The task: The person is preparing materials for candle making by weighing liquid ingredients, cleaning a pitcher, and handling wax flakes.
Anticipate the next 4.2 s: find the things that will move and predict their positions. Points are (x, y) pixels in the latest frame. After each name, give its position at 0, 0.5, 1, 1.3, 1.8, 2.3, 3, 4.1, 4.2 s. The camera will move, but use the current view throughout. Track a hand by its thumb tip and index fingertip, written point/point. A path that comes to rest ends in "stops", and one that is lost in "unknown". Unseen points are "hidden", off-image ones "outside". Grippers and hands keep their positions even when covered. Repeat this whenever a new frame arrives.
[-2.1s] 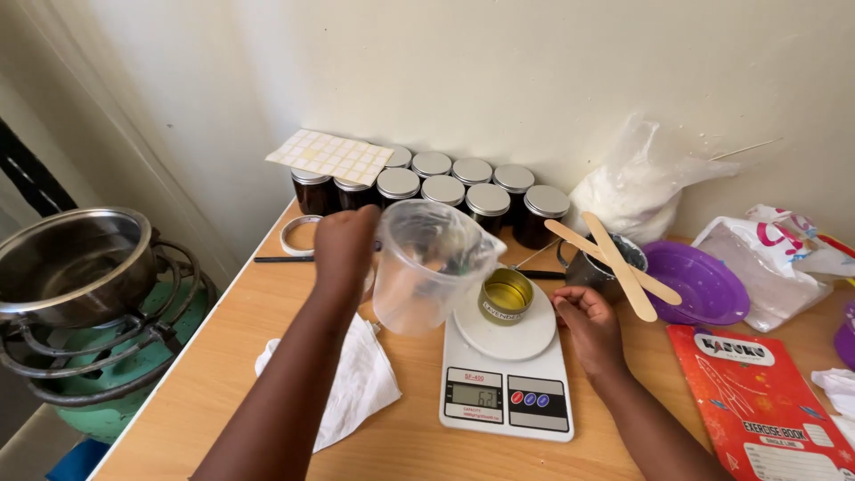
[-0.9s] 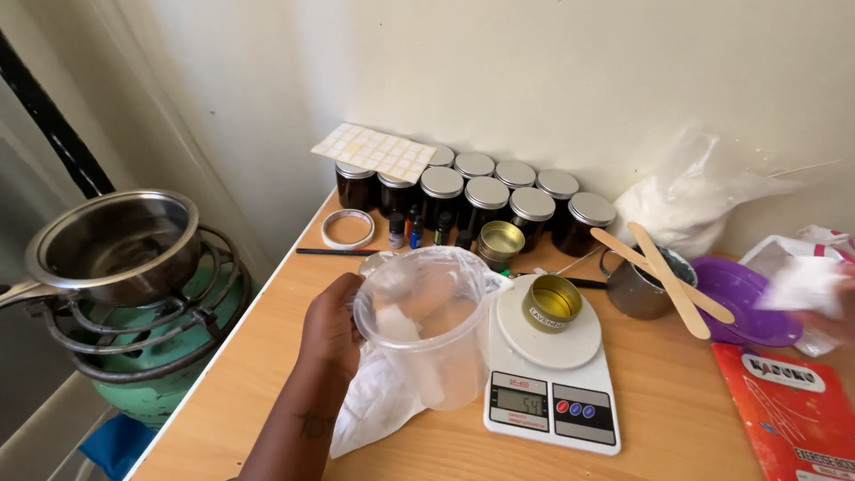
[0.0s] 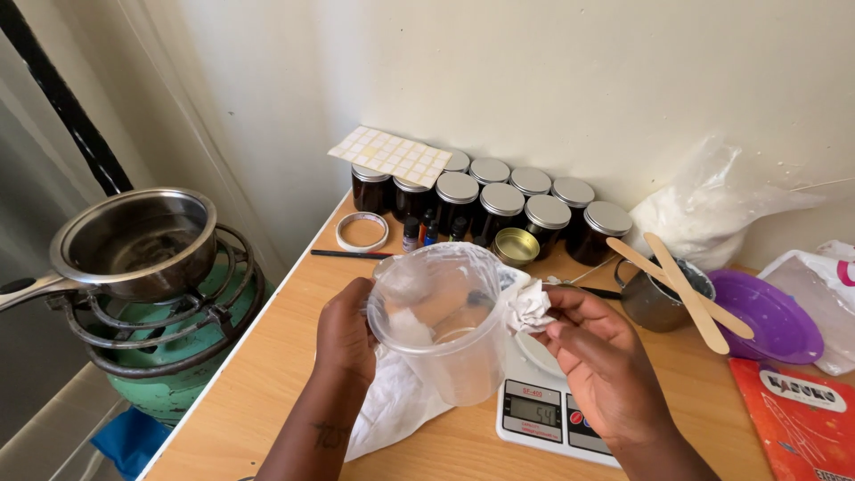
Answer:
clear plastic pitcher: (438, 321) (459, 326) (463, 327) (467, 324) (469, 325) (433, 316) (413, 322) (414, 332) (414, 332)
small crumpled white tissue: (528, 305) (546, 292) (549, 295) (553, 296) (562, 299) (565, 291) (568, 311) (583, 390) (584, 388)
left hand: (375, 290)/(355, 313) (394, 294)/(375, 317) (393, 287)/(366, 325) (392, 292)/(365, 327) (392, 293)/(364, 331) (364, 275)/(338, 313) (362, 280)/(336, 317) (557, 393)/(551, 367) (563, 397)/(554, 369)
right hand: (553, 324)/(545, 295) (544, 319)/(543, 276) (553, 329)/(581, 261) (563, 324)/(590, 273) (575, 317)/(609, 283) (589, 296)/(582, 270) (588, 306)/(575, 276) (590, 402)/(605, 328) (587, 399)/(602, 328)

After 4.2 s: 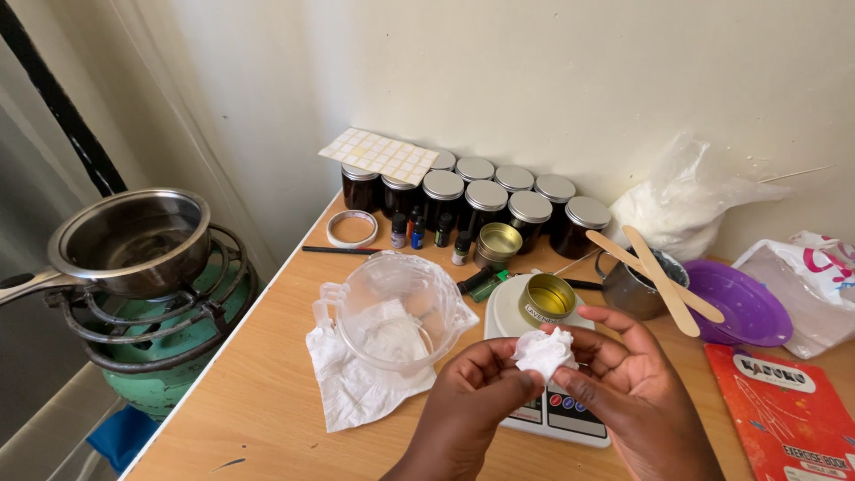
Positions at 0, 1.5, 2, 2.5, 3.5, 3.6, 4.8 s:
clear plastic pitcher: (398, 314) (398, 314) (398, 314) (398, 314) (398, 314) (398, 314) (410, 378)
small crumpled white tissue: (544, 353) (816, 376) (807, 381) stops
white paper tissue: hidden hidden outside (770, 297) (501, 298) (506, 291) (416, 321)
left hand: (538, 375)/(531, 351) (539, 390)/(542, 369) (515, 378)/(520, 368) (527, 383)/(533, 367) (298, 267)/(327, 268) (305, 273)/(338, 279) (358, 292)/(334, 339)
right hand: (562, 378)/(576, 312) (816, 381)/outside unknown

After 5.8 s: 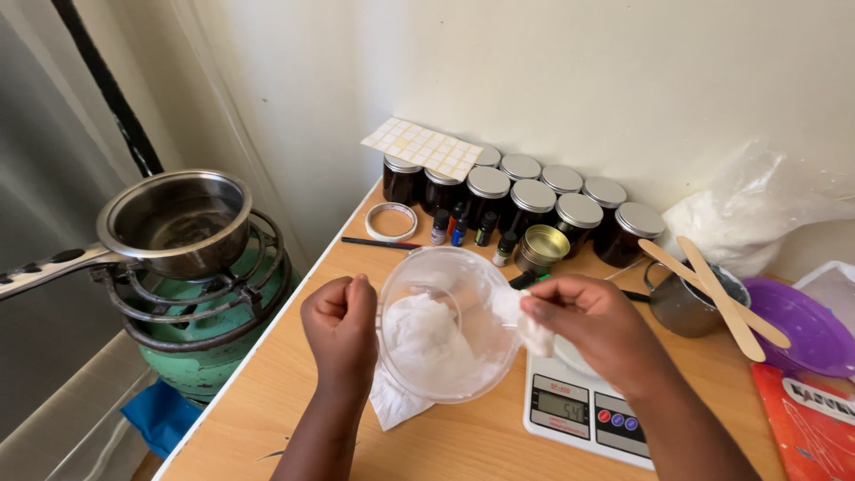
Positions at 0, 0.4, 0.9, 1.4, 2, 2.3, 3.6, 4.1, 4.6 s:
clear plastic pitcher: (448, 325) (466, 350) (467, 347) (467, 341) (470, 342) (470, 333) (466, 333) (464, 336) (450, 325)
white paper tissue: (525, 321) (516, 302) (496, 313) (515, 341) (546, 350) (564, 362) (528, 324) (557, 334) (587, 344)
left hand: (364, 285)/(340, 323) (395, 294)/(371, 331) (393, 301)/(368, 337) (393, 302)/(368, 337) (387, 308)/(370, 345) (392, 305)/(367, 338) (392, 308)/(365, 332) (392, 306)/(361, 323) (376, 301)/(346, 317)
right hand: (526, 307)/(520, 305) (510, 286)/(505, 272) (492, 289)/(493, 291) (518, 308)/(536, 330) (543, 335)/(561, 345) (566, 344)/(567, 349) (560, 361)/(512, 342) (573, 370)/(521, 353) (587, 347)/(564, 326)

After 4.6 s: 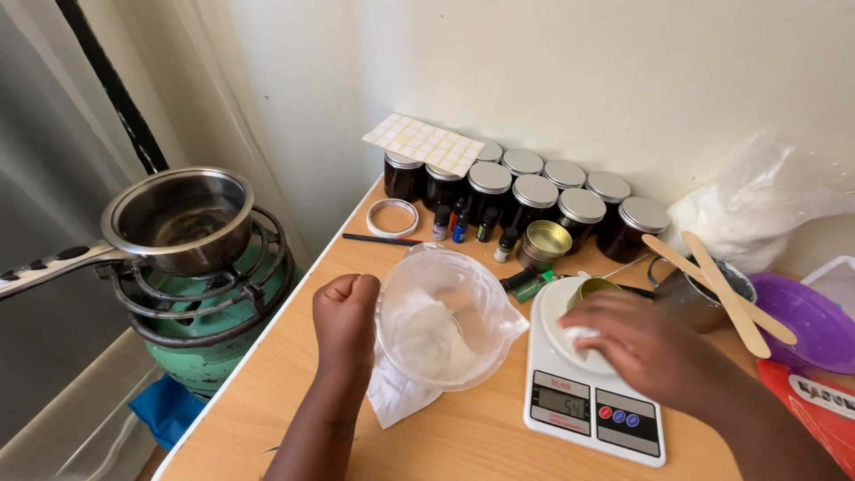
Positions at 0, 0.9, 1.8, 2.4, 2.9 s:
clear plastic pitcher: (445, 321) (467, 344) (478, 352) (481, 351) (476, 344)
white paper tissue: (580, 339) (548, 357) (554, 368) (557, 370) (551, 359)
left hand: (372, 297)/(342, 312) (393, 304)/(365, 324) (399, 306)/(373, 332) (401, 305)/(376, 334) (394, 307)/(370, 333)
right hand: (584, 344)/(561, 322) (556, 343)/(535, 330) (562, 346)/(539, 347) (569, 358)/(552, 340) (565, 358)/(549, 335)

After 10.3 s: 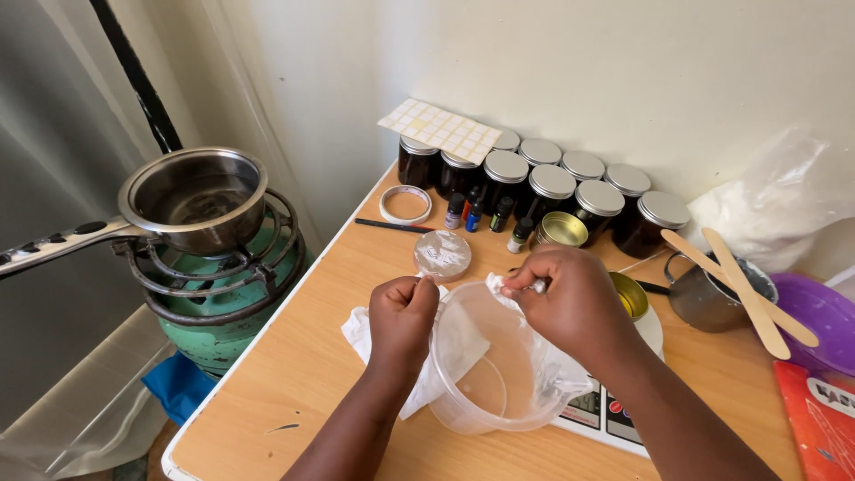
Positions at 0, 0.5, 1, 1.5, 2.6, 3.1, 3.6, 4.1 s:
clear plastic pitcher: (498, 361) (505, 363) (502, 369) (504, 369) (513, 374) (509, 361) (496, 351) (495, 364)
white paper tissue: (505, 287) (554, 329) (596, 388) (566, 310) (576, 322) (598, 351) (583, 314) (564, 315)
left hand: (432, 287)/(416, 319) (430, 288)/(415, 322) (438, 291)/(403, 316) (446, 288)/(405, 317) (475, 297)/(411, 326) (464, 288)/(407, 325) (441, 278)/(391, 314) (446, 284)/(396, 317)
right hand: (511, 291)/(509, 289) (558, 328)/(551, 326) (579, 366)/(593, 374) (585, 284)/(550, 292) (569, 305)/(550, 308) (585, 335)/(562, 333) (602, 318)/(570, 294) (588, 331)/(565, 304)

